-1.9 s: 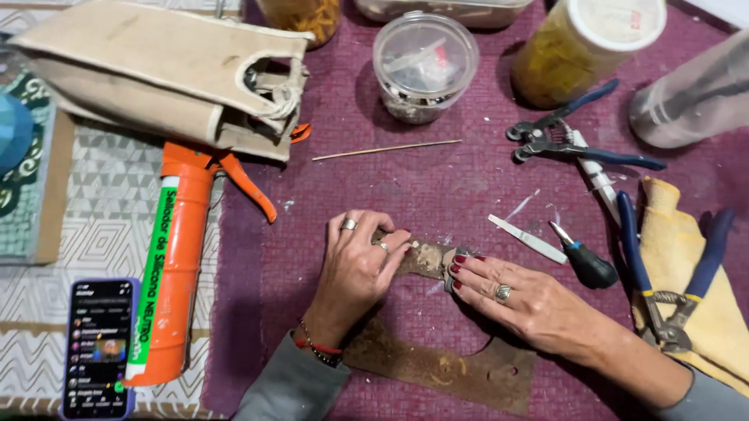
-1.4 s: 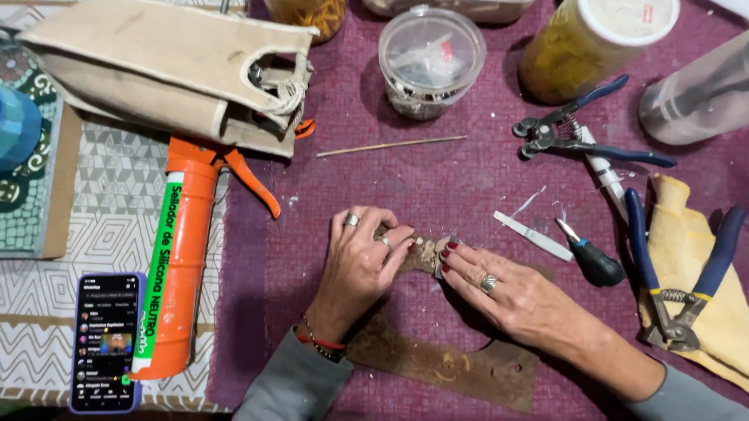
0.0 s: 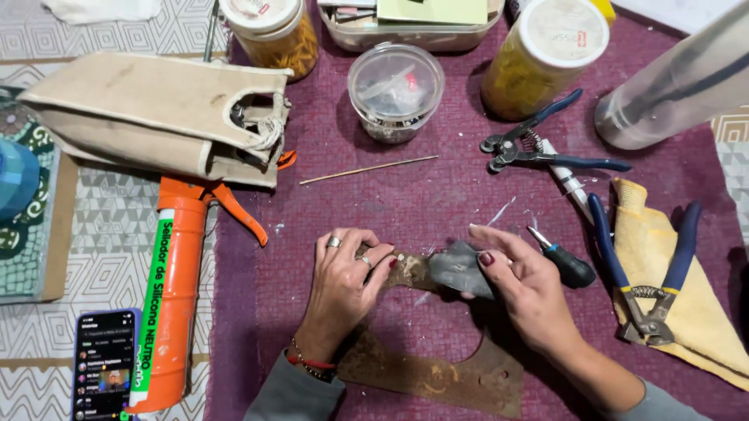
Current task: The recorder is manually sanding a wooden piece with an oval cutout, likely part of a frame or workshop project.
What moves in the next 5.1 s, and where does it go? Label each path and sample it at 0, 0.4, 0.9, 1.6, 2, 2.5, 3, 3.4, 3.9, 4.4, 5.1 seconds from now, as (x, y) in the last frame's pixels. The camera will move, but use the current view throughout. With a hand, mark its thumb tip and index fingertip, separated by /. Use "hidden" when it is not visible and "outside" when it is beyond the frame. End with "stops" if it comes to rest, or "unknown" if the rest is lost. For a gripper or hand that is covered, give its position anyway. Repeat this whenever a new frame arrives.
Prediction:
folded gray sandpaper: (460, 268) (461, 264) (450, 252) (446, 265) (443, 261) (434, 262) (447, 257) (437, 252) (443, 250) (423, 244) (416, 249)
left hand: (391, 261)/(392, 251) (393, 262)/(392, 250) (395, 259)/(392, 251) (394, 265)/(392, 252) (395, 266)/(391, 251) (396, 266)/(392, 252) (395, 265)/(392, 249) (397, 268)/(392, 254) (396, 267)/(391, 254) (395, 266)/(390, 251) (373, 264)/(391, 248)
right hand: (483, 261)/(472, 229) (474, 275)/(473, 238) (459, 273)/(459, 253) (459, 304)/(443, 273) (445, 305)/(431, 276) (454, 307)/(436, 274) (462, 302)/(445, 272) (447, 296)/(427, 263) (456, 300)/(439, 262) (446, 288)/(423, 256) (445, 292)/(413, 262)

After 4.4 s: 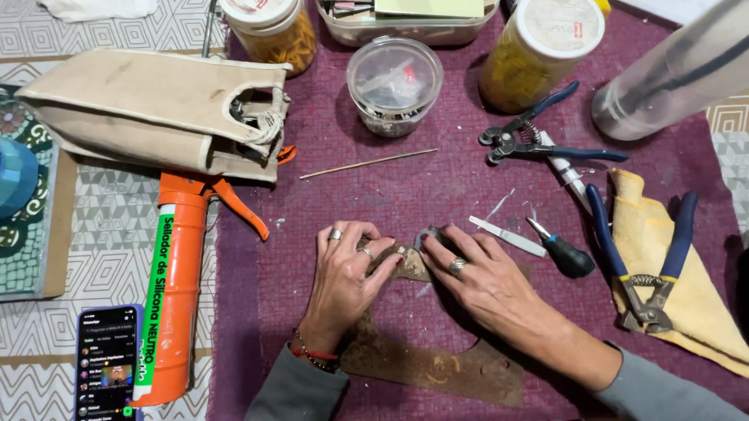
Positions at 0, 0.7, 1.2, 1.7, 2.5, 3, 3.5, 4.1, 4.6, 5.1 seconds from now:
folded gray sandpaper: (426, 239) (419, 243) (405, 245) (405, 243) (433, 246) (444, 254) (439, 262) (436, 273) (442, 262) (443, 263)
left hand: (398, 260)/(393, 246) (376, 258)/(394, 242) (360, 257)/(374, 211) (359, 256)/(374, 212) (361, 256)/(374, 214) stops
right hand: (448, 283)/(426, 251) (447, 286)/(415, 256) (430, 271)/(405, 259) (432, 270)/(406, 261) (461, 277)/(433, 265) (470, 296)/(444, 267) (461, 297)/(434, 274) (466, 309)/(435, 288) (463, 302)/(437, 275) (467, 304)/(436, 281)

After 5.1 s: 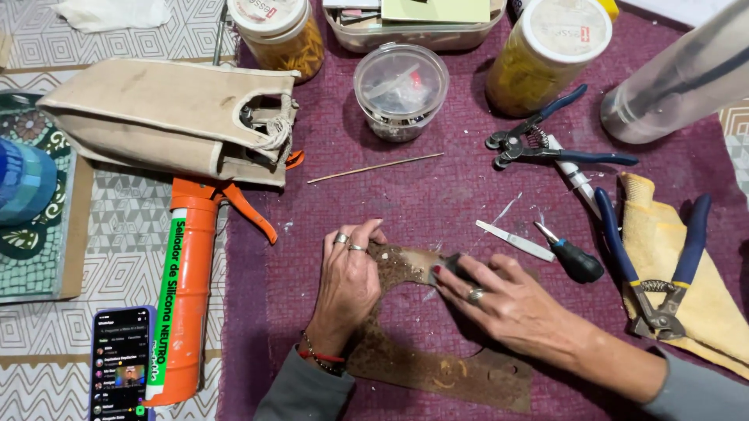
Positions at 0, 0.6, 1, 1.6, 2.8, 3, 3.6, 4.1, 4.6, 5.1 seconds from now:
brown wooden board with oval cutout: (423, 276) (421, 278) (428, 277) (431, 277) (435, 278) (440, 279) (439, 278) (437, 277) (447, 279) (451, 280)
folded gray sandpaper: (447, 264) (442, 257) (455, 264) (456, 258) (484, 260) (480, 272) (467, 265) (465, 270) (483, 267) (488, 256)
right hand: (472, 305)/(441, 282) (469, 299)/(438, 274) (483, 308)/(449, 280) (478, 303)/(451, 277) (490, 302)/(474, 272) (493, 318)/(473, 285) (488, 300)/(458, 281) (489, 309)/(458, 291) (505, 314)/(480, 280) (502, 288)/(474, 270)

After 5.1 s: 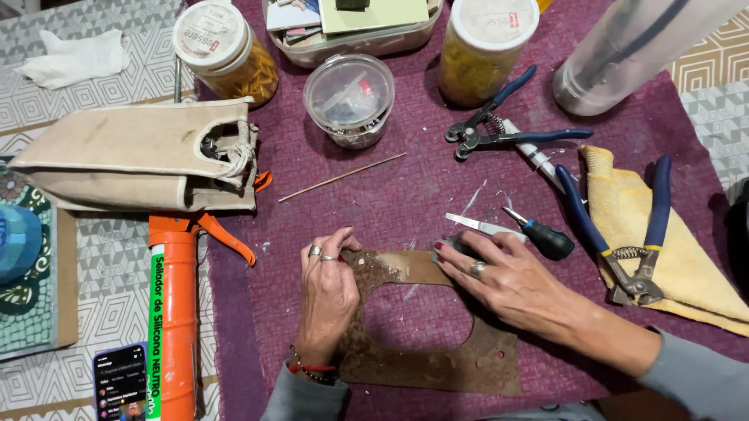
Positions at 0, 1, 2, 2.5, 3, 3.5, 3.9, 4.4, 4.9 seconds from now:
brown wooden board with oval cutout: (419, 275) (419, 274) (389, 273) (392, 274) (388, 274) (392, 273) (390, 272) (399, 275) (404, 277)
folded gray sandpaper: (451, 247) (441, 256) (414, 263) (417, 258) (411, 264) (412, 267) (408, 276) (413, 257) (412, 251)
right hand: (468, 276)/(440, 261) (470, 281)/(440, 259) (432, 303)/(415, 285) (427, 289)/(414, 274) (425, 296)/(414, 280) (429, 293)/(417, 281) (430, 301)/(417, 289) (440, 280)/(423, 270) (439, 275)/(416, 263)

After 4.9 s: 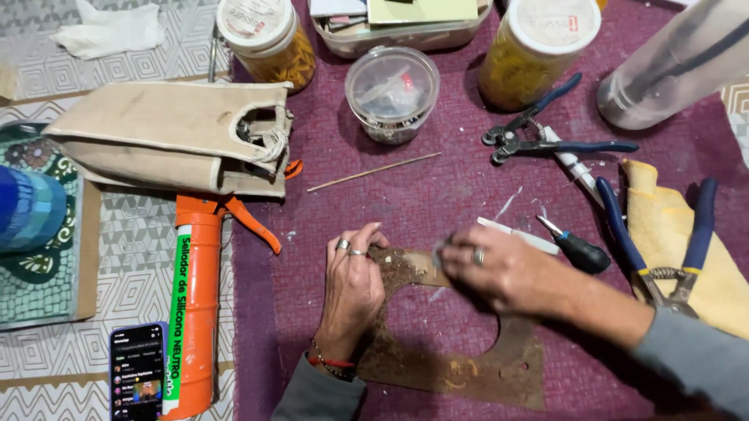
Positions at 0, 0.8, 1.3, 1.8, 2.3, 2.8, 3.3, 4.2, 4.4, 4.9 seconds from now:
brown wooden board with oval cutout: (433, 277) (429, 279) (425, 276) (430, 277) (444, 279) (444, 279) (442, 285) (432, 285) (406, 284) (407, 287)
folded gray sandpaper: (441, 253) (441, 256) (442, 264) (444, 255) (473, 230) (504, 226) (542, 376) (496, 393) (451, 400) outside
left hand: (365, 263)/(380, 224) (366, 265)/(380, 225) (367, 262)/(381, 223) (365, 264)/(379, 225) (368, 264)/(382, 225) (368, 262)/(379, 226) (377, 336)/(348, 297) (349, 306)/(311, 254) (329, 253)/(313, 225) (346, 235)/(343, 208)
right hand: (468, 279)/(444, 264) (460, 281)/(446, 277) (460, 299)/(449, 292) (461, 287)/(455, 282) (496, 261)/(472, 246) (531, 259)/(511, 215) (573, 379)/(542, 368) (529, 390)/(487, 366) (481, 396)/(437, 392) outside/(409, 405)

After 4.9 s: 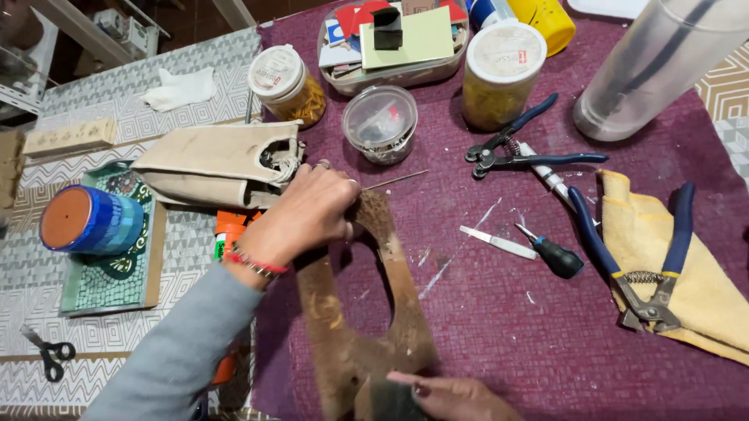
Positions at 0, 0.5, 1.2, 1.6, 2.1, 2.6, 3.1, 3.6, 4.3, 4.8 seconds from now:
brown wooden board with oval cutout: (396, 275) (428, 284) (422, 294) (423, 297) stops
folded gray sandpaper: (390, 399) (353, 391) (500, 236) (446, 271) (447, 269) (448, 268) (443, 275) (448, 245) (455, 226) (442, 244)
left hand: (344, 230)/(341, 207) (390, 237)/(410, 208) (393, 237)/(398, 207) (416, 239)/(414, 209) (423, 245)/(417, 210) stops
right hand: (429, 400)/(400, 383) (385, 396)/(374, 380) (518, 262)/(509, 244) (468, 299)/(453, 280) (469, 290)/(452, 275) (468, 281)/(462, 278) (463, 293)/(459, 286) (468, 263)/(457, 254) (471, 252)/(461, 240) (460, 266)/(449, 257)

